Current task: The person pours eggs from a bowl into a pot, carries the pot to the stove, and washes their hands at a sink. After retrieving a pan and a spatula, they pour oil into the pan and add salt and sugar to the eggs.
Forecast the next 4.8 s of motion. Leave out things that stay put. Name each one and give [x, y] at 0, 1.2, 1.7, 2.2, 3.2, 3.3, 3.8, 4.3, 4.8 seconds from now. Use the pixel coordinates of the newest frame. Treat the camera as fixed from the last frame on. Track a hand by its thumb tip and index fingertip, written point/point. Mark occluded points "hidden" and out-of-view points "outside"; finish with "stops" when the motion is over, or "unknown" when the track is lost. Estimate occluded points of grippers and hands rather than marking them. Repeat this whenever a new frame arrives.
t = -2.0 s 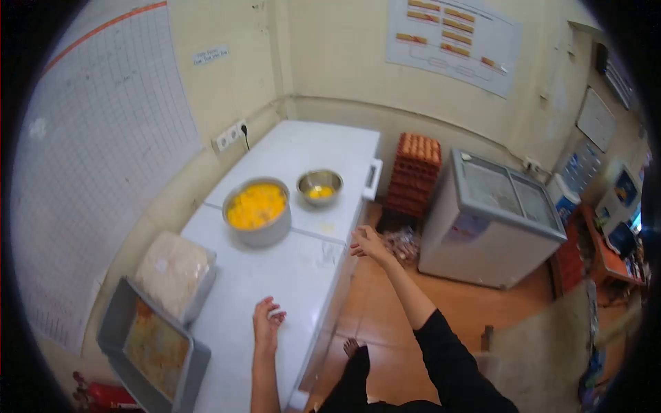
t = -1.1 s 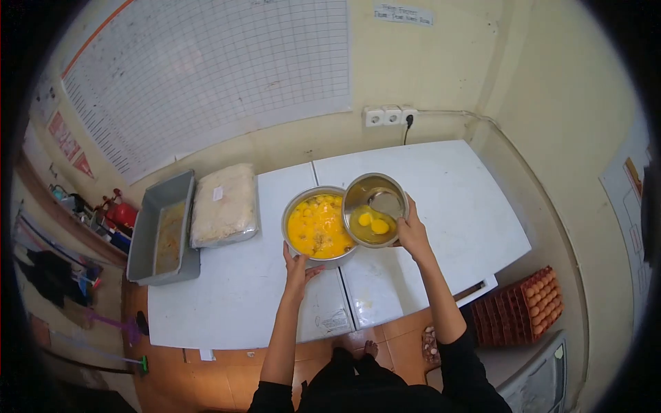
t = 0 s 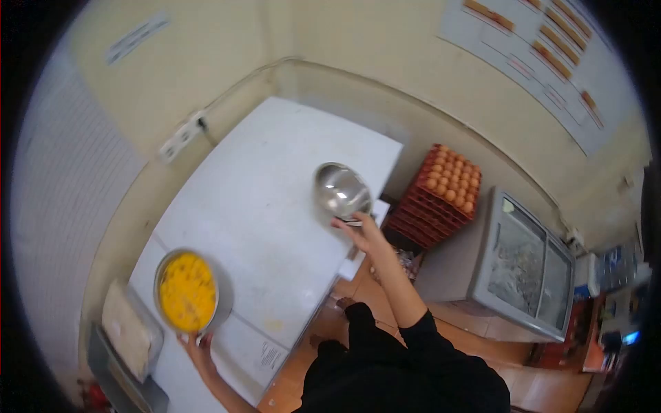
metal pot of cracked eggs: [191, 292] [191, 293] [198, 304] outside hidden hidden hidden hidden hidden
left hand: [203, 330]/[188, 321] [172, 326]/[175, 328] [188, 344]/[188, 343] outside unknown
right hand: [353, 211]/[343, 210] [192, 233]/[198, 234] [176, 274]/[183, 271] [185, 404]/[190, 400] unknown

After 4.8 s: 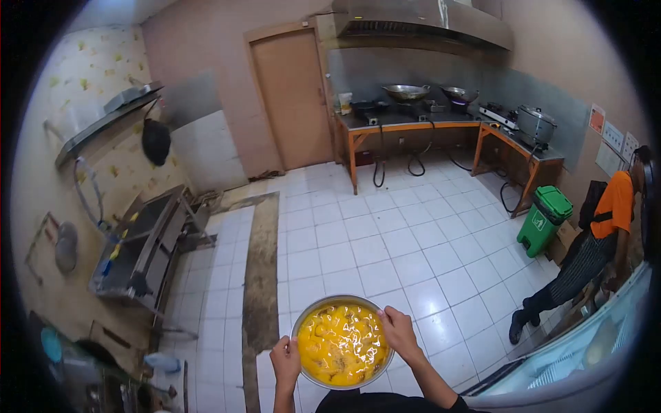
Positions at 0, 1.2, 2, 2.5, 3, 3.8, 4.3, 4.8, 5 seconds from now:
metal pot of cracked eggs: [342, 342] [370, 131] [393, 118] stops
left hand: [295, 337]/[292, 349] [357, 126]/[355, 129] [383, 115]/[381, 116] [380, 119]/[379, 120] [382, 116]/[381, 120] [365, 120]/[363, 122] stops
right hand: [382, 311]/[388, 320] [387, 125]/[388, 130] [405, 114]/[405, 119] [403, 112]/[406, 116] [375, 82]/[368, 85] [366, 120]/[372, 113] [366, 123]/[371, 117] [363, 124]/[369, 118] [367, 116]/[370, 115]

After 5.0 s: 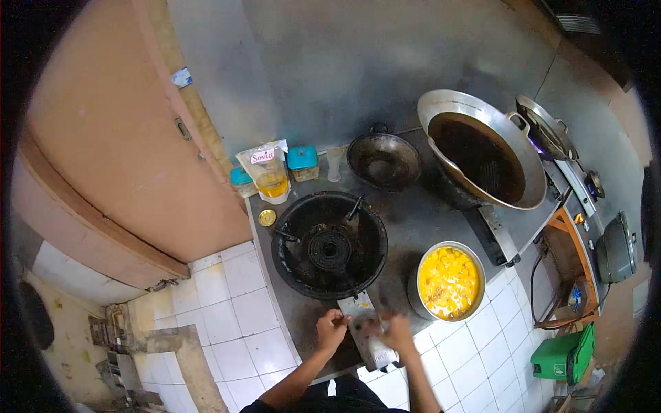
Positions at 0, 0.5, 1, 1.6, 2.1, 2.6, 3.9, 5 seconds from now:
small dark wok: [384, 161] [384, 162] [383, 160] [395, 150] [378, 141] hidden hidden hidden
left hand: [348, 314]/[341, 316] [348, 316]/[341, 316] [347, 316]/[342, 317] [346, 315]/[341, 315] [348, 313]/[342, 315] [247, 398]/[248, 395] unknown
right hand: [373, 318]/[383, 301] [393, 186]/[392, 191] [393, 185]/[394, 188] [387, 166]/[384, 167] [376, 142]/[371, 144] [232, 365]/[230, 365] unknown

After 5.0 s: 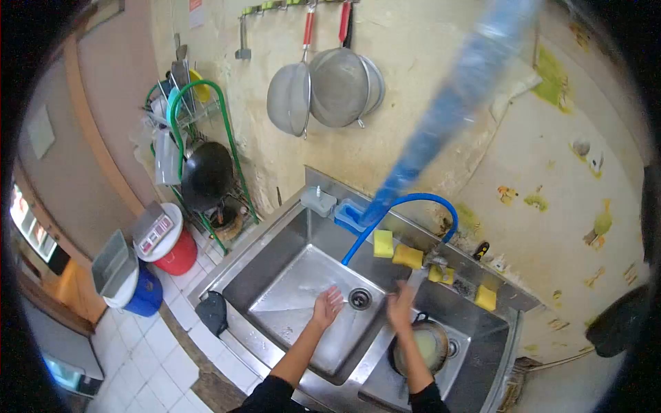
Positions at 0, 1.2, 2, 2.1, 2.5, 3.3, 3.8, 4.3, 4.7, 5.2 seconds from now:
left hand: [327, 288]/[337, 283] [373, 299]/[367, 292] [346, 290]/[353, 293] [328, 274]/[338, 277] [327, 265]/[339, 263] [356, 308]/[358, 307] [365, 311]/[365, 310] [369, 307]/[369, 308] [367, 310]/[366, 312] [363, 303]/[363, 304]
right hand: [391, 293]/[401, 279] [354, 291]/[357, 290] [351, 210]/[354, 213] [358, 196]/[357, 204] [306, 272]/[318, 260] [332, 308]/[336, 307] [358, 299]/[358, 293] [363, 291]/[351, 295] [354, 297]/[356, 304] [340, 315]/[341, 305]

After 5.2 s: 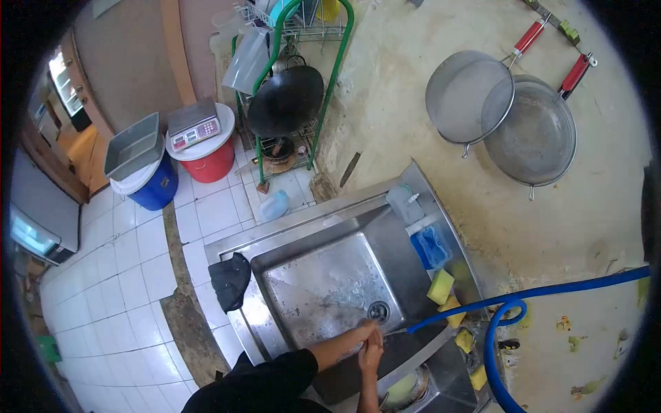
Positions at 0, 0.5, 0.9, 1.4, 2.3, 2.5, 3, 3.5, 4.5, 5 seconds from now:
pink pan with scorched underside: [278, 155] [278, 155] [278, 155] [278, 155] [278, 155] [278, 155] [278, 155] [278, 155] [271, 151] [255, 140]
left hand: [387, 330]/[385, 328] [389, 323]/[389, 320] [397, 328]/[397, 324] [388, 339]/[389, 327] [401, 326]/[399, 328] [396, 318]/[397, 321] [360, 342]/[362, 334] [234, 230]/[239, 229] [161, 230]/[155, 226] [178, 232]/[175, 225]
right hand: [364, 336]/[370, 327] [392, 328]/[389, 324] [391, 327]/[391, 319] [393, 326]/[385, 321] [397, 318]/[398, 317] [401, 320]/[396, 323] [352, 336]/[351, 335] [350, 313]/[358, 313] [254, 169]/[252, 172] [241, 166]/[239, 169]

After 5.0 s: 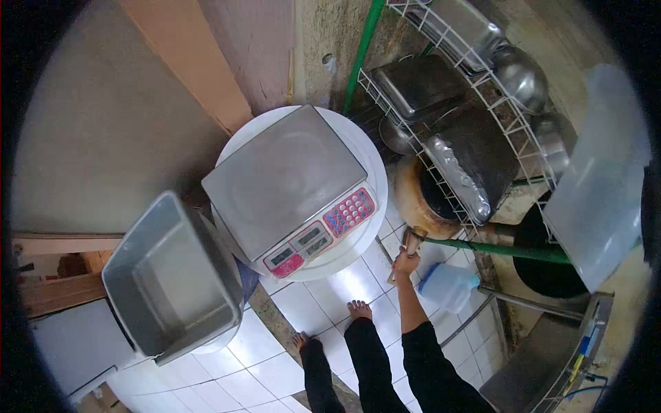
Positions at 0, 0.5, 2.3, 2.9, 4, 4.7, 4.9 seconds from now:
pink pan with scorched underside: [429, 198] [400, 267] hidden hidden hidden hidden hidden
left hand: [310, 351]/[297, 340] [278, 401]/[279, 395] unknown
right hand: [405, 244]/[403, 251] [396, 320]/[403, 321] unknown

